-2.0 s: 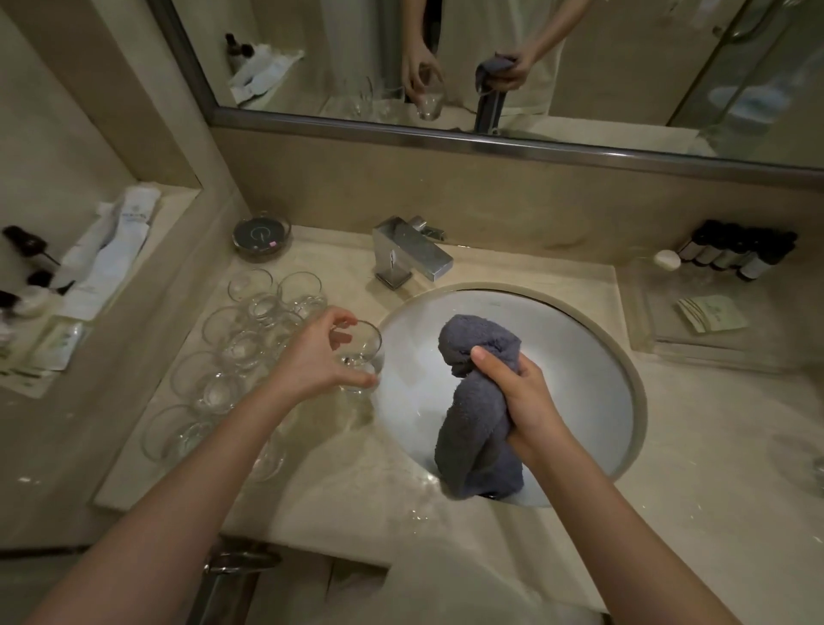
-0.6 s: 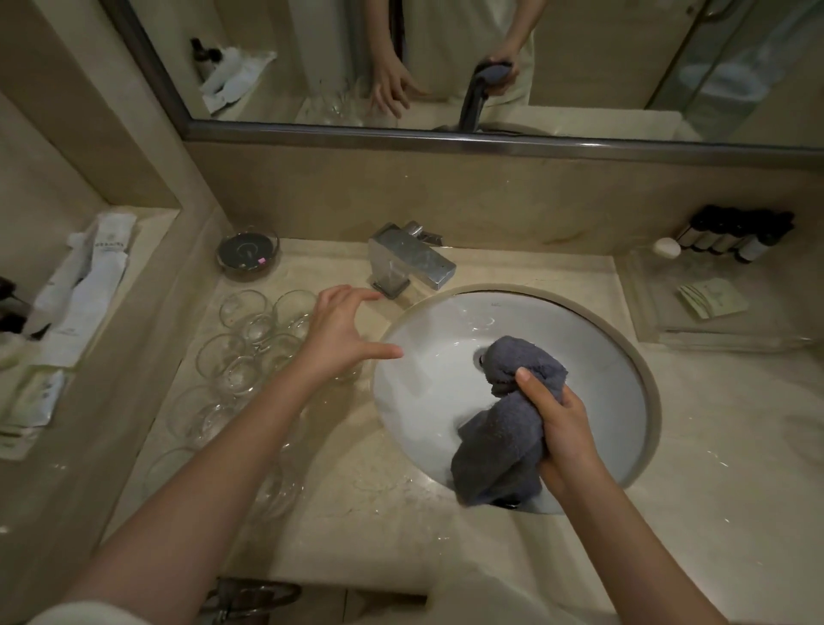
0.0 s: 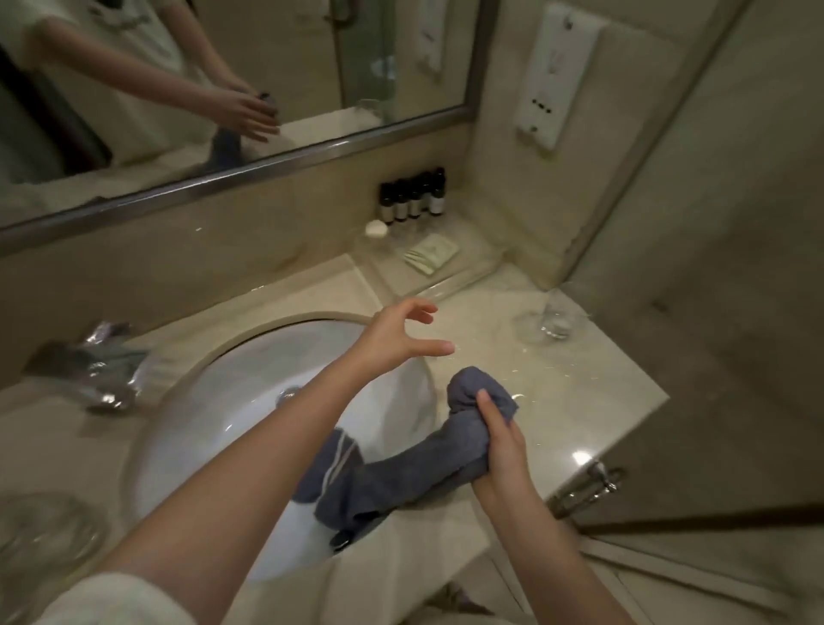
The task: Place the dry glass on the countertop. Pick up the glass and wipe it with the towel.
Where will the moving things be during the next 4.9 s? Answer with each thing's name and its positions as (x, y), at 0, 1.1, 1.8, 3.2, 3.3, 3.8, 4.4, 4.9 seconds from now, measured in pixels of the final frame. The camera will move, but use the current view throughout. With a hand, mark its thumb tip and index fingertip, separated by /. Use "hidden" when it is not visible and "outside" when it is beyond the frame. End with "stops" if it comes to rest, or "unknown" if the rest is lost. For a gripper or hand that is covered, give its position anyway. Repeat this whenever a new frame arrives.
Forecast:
gray-blue towel: (425, 461) (494, 426) (404, 416) (328, 465) (321, 466) (318, 460) (339, 483) (356, 508)
clear drinking glass: (560, 316) (532, 323) (344, 362) (271, 400) (256, 389) (271, 380) (267, 427) (268, 422)
left hand: (453, 349)/(437, 312) (568, 317)/(543, 289) (344, 340)/(331, 328) (265, 398)/(229, 379) (299, 399)/(216, 380) (177, 370)/(233, 368) (218, 393)/(259, 407) (251, 390)/(263, 402)
right hand: (480, 392)/(464, 403) (522, 380)/(509, 389) (384, 355)/(394, 342) (293, 392)/(293, 363) (276, 379)/(276, 355) (269, 382)/(275, 335) (274, 439)/(257, 368) (295, 537)/(278, 444)

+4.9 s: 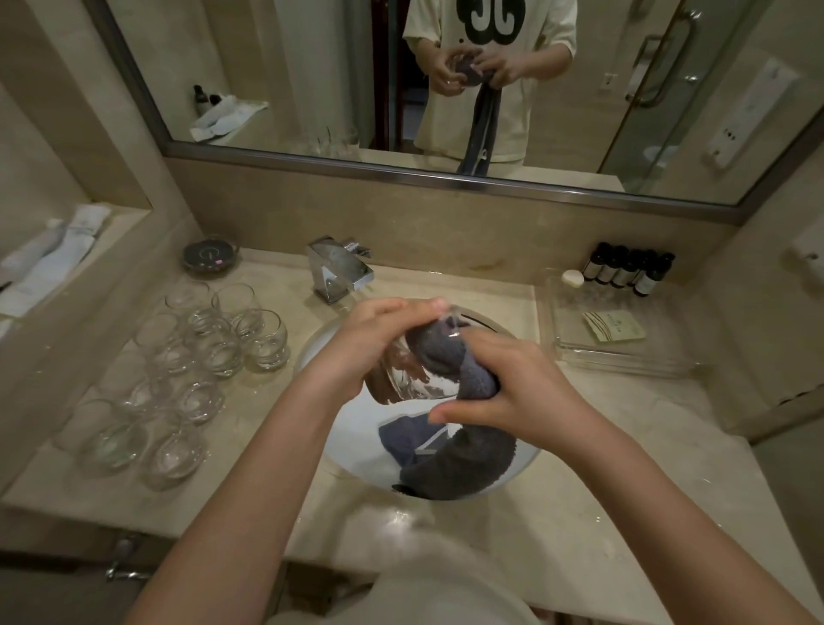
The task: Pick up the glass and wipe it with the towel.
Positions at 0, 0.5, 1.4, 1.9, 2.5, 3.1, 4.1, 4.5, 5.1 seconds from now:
gray-blue towel: (463, 432) (460, 432) (469, 420) (459, 425) (462, 420) (464, 414) (488, 422) (430, 400) (347, 421)
clear drinking glass: (418, 357) (433, 352) (470, 331) (464, 334) (473, 321) (462, 320) (411, 380) (361, 385) (253, 388)
left hand: (452, 306)/(442, 328) (423, 292)/(440, 324) (459, 264)/(456, 294) (455, 265)/(448, 298) (495, 262)/(459, 296) (473, 258)/(463, 288) (420, 363)/(436, 362) (366, 402)/(371, 335) (273, 408)/(251, 354)
right hand: (425, 410)/(435, 359) (437, 401)/(444, 389) (442, 368)/(453, 382) (431, 376)/(437, 352) (436, 357)/(467, 390) (433, 362)/(441, 360) (464, 358)/(444, 354) (437, 321)/(414, 321) (346, 357)/(336, 366)

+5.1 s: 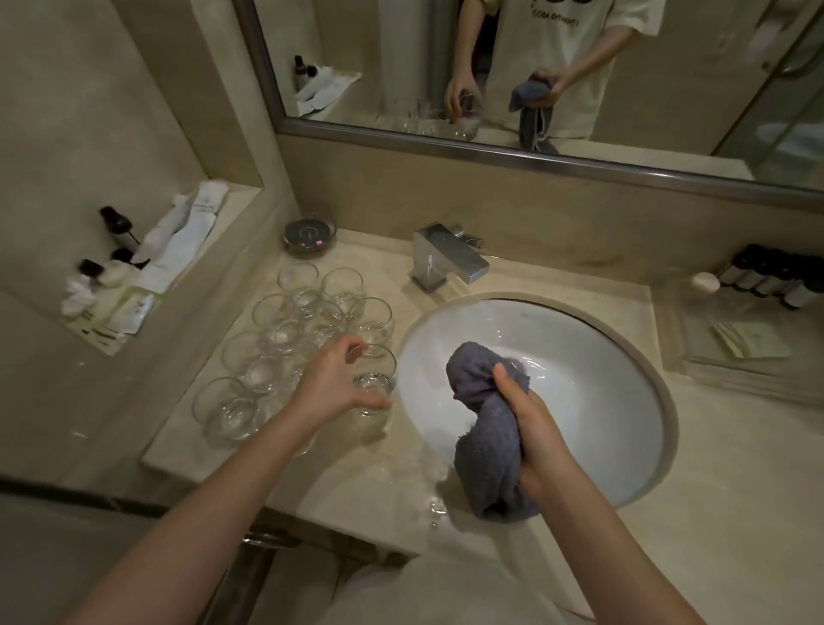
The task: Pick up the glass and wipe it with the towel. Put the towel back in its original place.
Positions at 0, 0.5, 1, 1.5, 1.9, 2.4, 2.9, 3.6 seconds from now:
gray-blue towel: (489, 432) (474, 422) (467, 426) (605, 405) (749, 397) (817, 367) outside (751, 362)
left hand: (396, 404)/(369, 345) (381, 398)/(362, 339) (383, 388)/(366, 326) (525, 505)/(550, 423) (598, 469)/(593, 444) outside outside (766, 297)/(728, 306)
right hand: (493, 365)/(471, 370) (480, 362)/(461, 367) (478, 367)/(459, 373) (702, 336)/(638, 330) outside (750, 436)/(817, 326) outside (777, 320)/(790, 314)

